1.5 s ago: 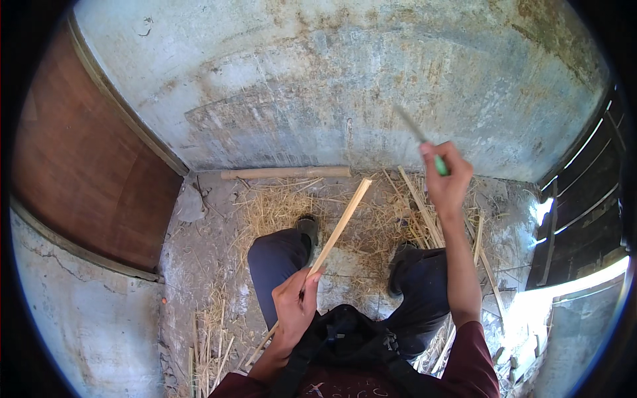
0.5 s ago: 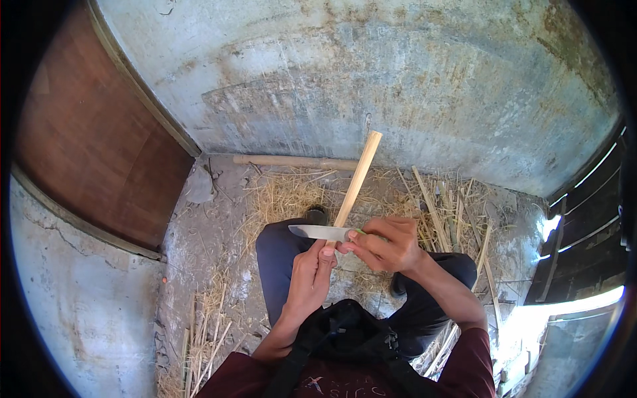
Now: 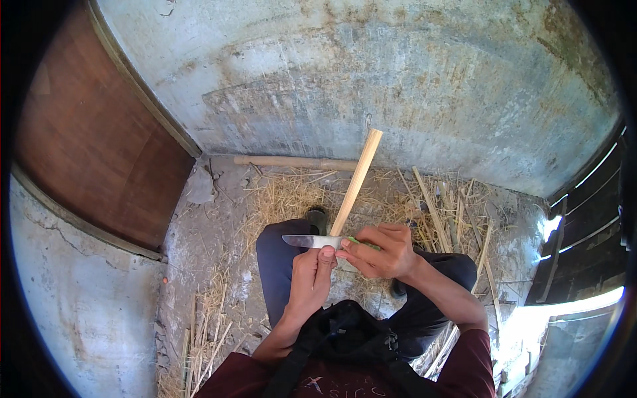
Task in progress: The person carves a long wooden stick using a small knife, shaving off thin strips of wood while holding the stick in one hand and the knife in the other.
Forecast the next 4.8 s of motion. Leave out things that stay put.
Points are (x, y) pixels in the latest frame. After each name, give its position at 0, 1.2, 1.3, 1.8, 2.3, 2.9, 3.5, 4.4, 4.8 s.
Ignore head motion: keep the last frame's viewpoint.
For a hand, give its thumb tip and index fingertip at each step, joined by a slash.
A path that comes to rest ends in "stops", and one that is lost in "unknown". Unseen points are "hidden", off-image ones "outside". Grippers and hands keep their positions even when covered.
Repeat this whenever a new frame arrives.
long pale wooden stick: (324, 255) (317, 257) (317, 258) (316, 257) (312, 259) (310, 260) (311, 260) (322, 257) (322, 258)
small green-handled knife: (338, 243) (342, 236) (342, 237) (343, 235) (371, 201) (390, 178) (416, 165) (336, 240) (335, 243)
left hand: (329, 246)/(334, 261) (334, 238)/(336, 249) (334, 238)/(335, 249) (335, 239)/(336, 250) (325, 244)/(327, 259) (324, 245)/(324, 261) (317, 245)/(320, 266) (327, 245)/(337, 261) (327, 245)/(342, 260)
right hand: (344, 252)/(350, 245) (347, 247)/(353, 242) (348, 247)/(354, 242) (349, 243)/(356, 240) (373, 214)/(383, 207) (392, 187)/(400, 189) (414, 172)/(420, 176) (339, 253)/(345, 244) (339, 255)/(343, 246)

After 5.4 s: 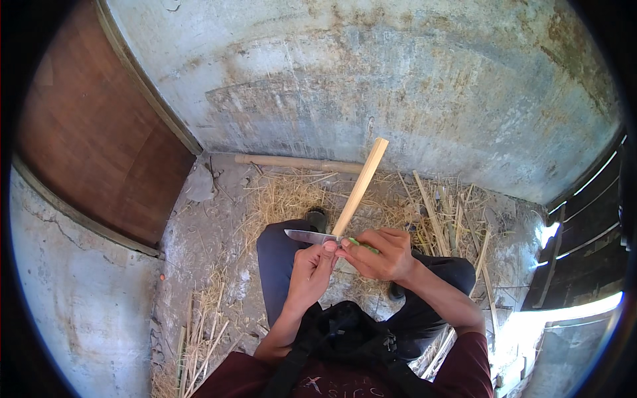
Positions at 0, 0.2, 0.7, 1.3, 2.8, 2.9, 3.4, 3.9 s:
long pale wooden stick: (323, 258) (323, 258) (323, 259) (326, 257) (312, 270) (313, 269) (306, 269) (319, 261)
small green-handled knife: (338, 240) (339, 241) (338, 244) (343, 239) (388, 184) (394, 175) (414, 163) (348, 228)
left hand: (332, 241)/(336, 263) (332, 243)/(338, 262) (330, 245)/(345, 261) (337, 245)/(340, 260) (322, 257)/(319, 274) (322, 259)/(317, 276) (316, 256)/(314, 275) (332, 248)/(336, 256)
right hand: (346, 251)/(348, 245) (345, 252)/(350, 244) (344, 254)/(348, 247) (350, 249)/(354, 242) (390, 194)/(400, 193) (409, 176)/(417, 178) (416, 169)/(421, 170) (349, 238)/(359, 231)

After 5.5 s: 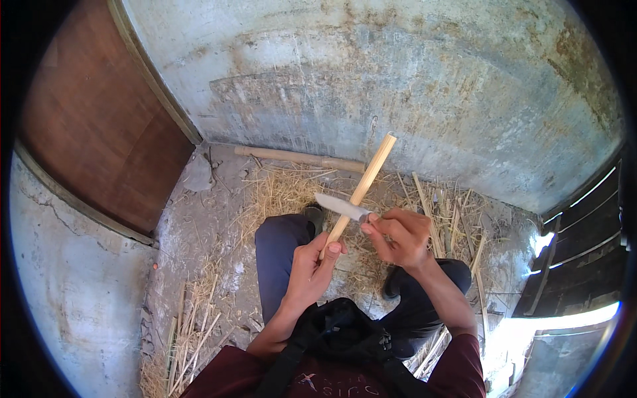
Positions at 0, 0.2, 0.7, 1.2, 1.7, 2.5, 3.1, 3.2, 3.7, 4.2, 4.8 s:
long pale wooden stick: (324, 253) (326, 250) (326, 251) (324, 252) (322, 253) (321, 262) (317, 266) (318, 267) (315, 272) (310, 272) (310, 270)
small green-handled knife: (362, 215) (347, 235) (344, 236) (347, 234) (380, 197) (364, 214) (390, 188) (385, 195) (417, 171) (420, 166) (384, 194)
left hand: (339, 241)/(342, 251) (336, 240)/(339, 255) (335, 241)/(338, 249) (340, 240)/(343, 244) (331, 243)/(335, 255) (336, 250)/(336, 260) (333, 256)/(330, 266) (334, 258)/(331, 267) (328, 267)/(325, 275) (325, 261)/(325, 270) (325, 258)/(328, 258)
right hand: (361, 230)/(370, 221) (351, 245)/(357, 236) (347, 248)/(355, 242) (351, 246)/(358, 239) (381, 210)/(391, 208) (366, 226)/(375, 218) (392, 200)/(405, 200) (387, 206)/(399, 205) (414, 175)/(422, 177) (421, 173)/(426, 174) (387, 205)/(402, 175)

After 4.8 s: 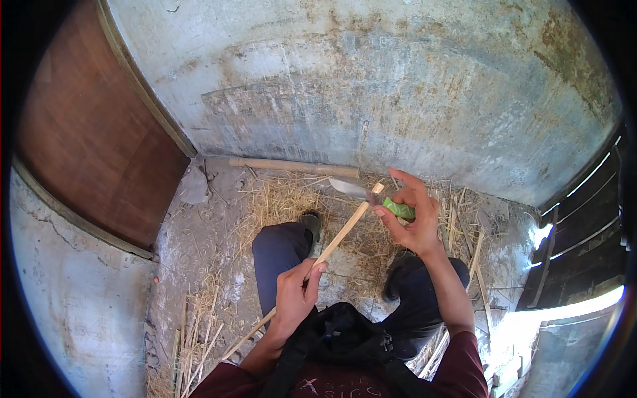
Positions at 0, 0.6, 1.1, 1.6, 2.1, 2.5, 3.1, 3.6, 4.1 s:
long pale wooden stick: (307, 277) (305, 279) (305, 280) (295, 274) (294, 272) (269, 258) (252, 265) (218, 215) (212, 173)
small green-handled knife: (374, 198) (381, 193) (391, 183) (391, 184) (375, 192) (391, 178) (363, 191) (359, 196) (365, 182)
left hand: (321, 264)/(324, 264) (320, 265)/(321, 266) (321, 266)/(321, 268) (318, 258)/(313, 263) (321, 248)/(316, 253) (299, 229)/(292, 238) (326, 243)/(312, 247) (346, 229)/(333, 215) (346, 254)/(341, 230)
right hand: (378, 209)/(390, 178) (383, 203)/(385, 185) (393, 195)/(396, 179) (397, 184)/(399, 165) (381, 202)/(394, 183) (391, 190)/(405, 171) (363, 203)/(368, 183) (357, 205)/(367, 180) (369, 194)/(378, 176)

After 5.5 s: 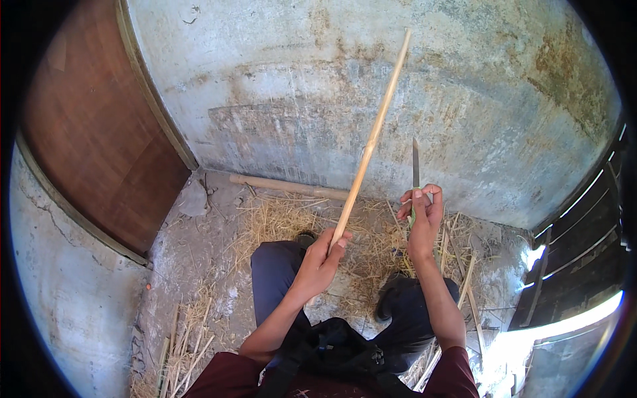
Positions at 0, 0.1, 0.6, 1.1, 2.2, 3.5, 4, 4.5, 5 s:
long pale wooden stick: (366, 157) (368, 158) (377, 168) (376, 170) (366, 174) (361, 180) (362, 177) (366, 176) (364, 171)
small green-handled knife: (416, 183) (411, 185) (373, 199) (378, 194) (344, 255) (330, 261) (351, 234) (346, 243) (369, 209)
left hand: (345, 242)/(350, 236) (347, 243)/(351, 236) (360, 253)/(367, 241) (342, 286)/(351, 290) (326, 273)/(334, 291) (323, 266)/(342, 279) (324, 267)/(325, 292) (331, 268)/(330, 292) (326, 268)/(326, 291)
right hand: (418, 190)/(421, 193) (413, 193)/(417, 195) (367, 214)/(382, 199) (367, 213)/(383, 197) (345, 267)/(354, 258) (333, 272)/(343, 269) (352, 245)/(361, 245) (348, 253)/(357, 251) (367, 220)/(377, 222)

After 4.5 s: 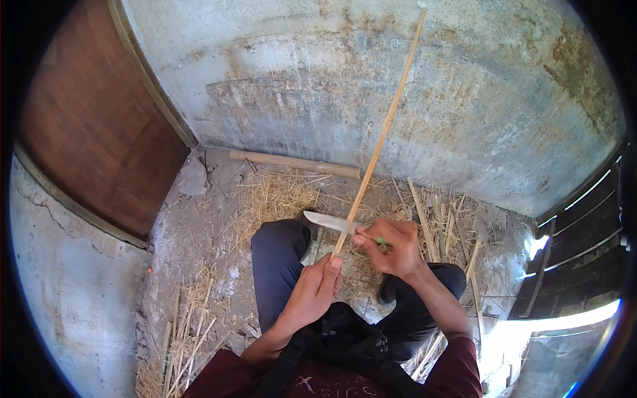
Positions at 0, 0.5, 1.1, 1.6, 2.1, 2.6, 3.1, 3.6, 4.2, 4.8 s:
long pale wooden stick: (376, 154) (374, 148) (378, 141) (376, 151) (376, 156) (370, 154) (368, 152) (373, 149) (379, 146) (377, 151)
small green-handled knife: (353, 228) (379, 190) (414, 138) (352, 244) (341, 255) (336, 246) (341, 232) (394, 168) (404, 155) (368, 223)
left hand: (336, 256)/(335, 281) (331, 255)/(331, 279) (330, 254)/(332, 276) (339, 263)/(340, 269) (335, 262)/(351, 271) (329, 253)/(344, 263) (326, 252)/(329, 275) (329, 254)/(328, 280) (334, 256)/(336, 280) (346, 265)/(336, 268)
right hand: (355, 238)/(365, 237) (376, 202)/(386, 204) (413, 146)/(420, 152) (352, 256)/(362, 251) (342, 265)/(349, 261) (336, 257)/(347, 256) (344, 242)/(349, 239) (396, 174)/(402, 183) (403, 160)/(403, 164) (362, 236)/(371, 223)

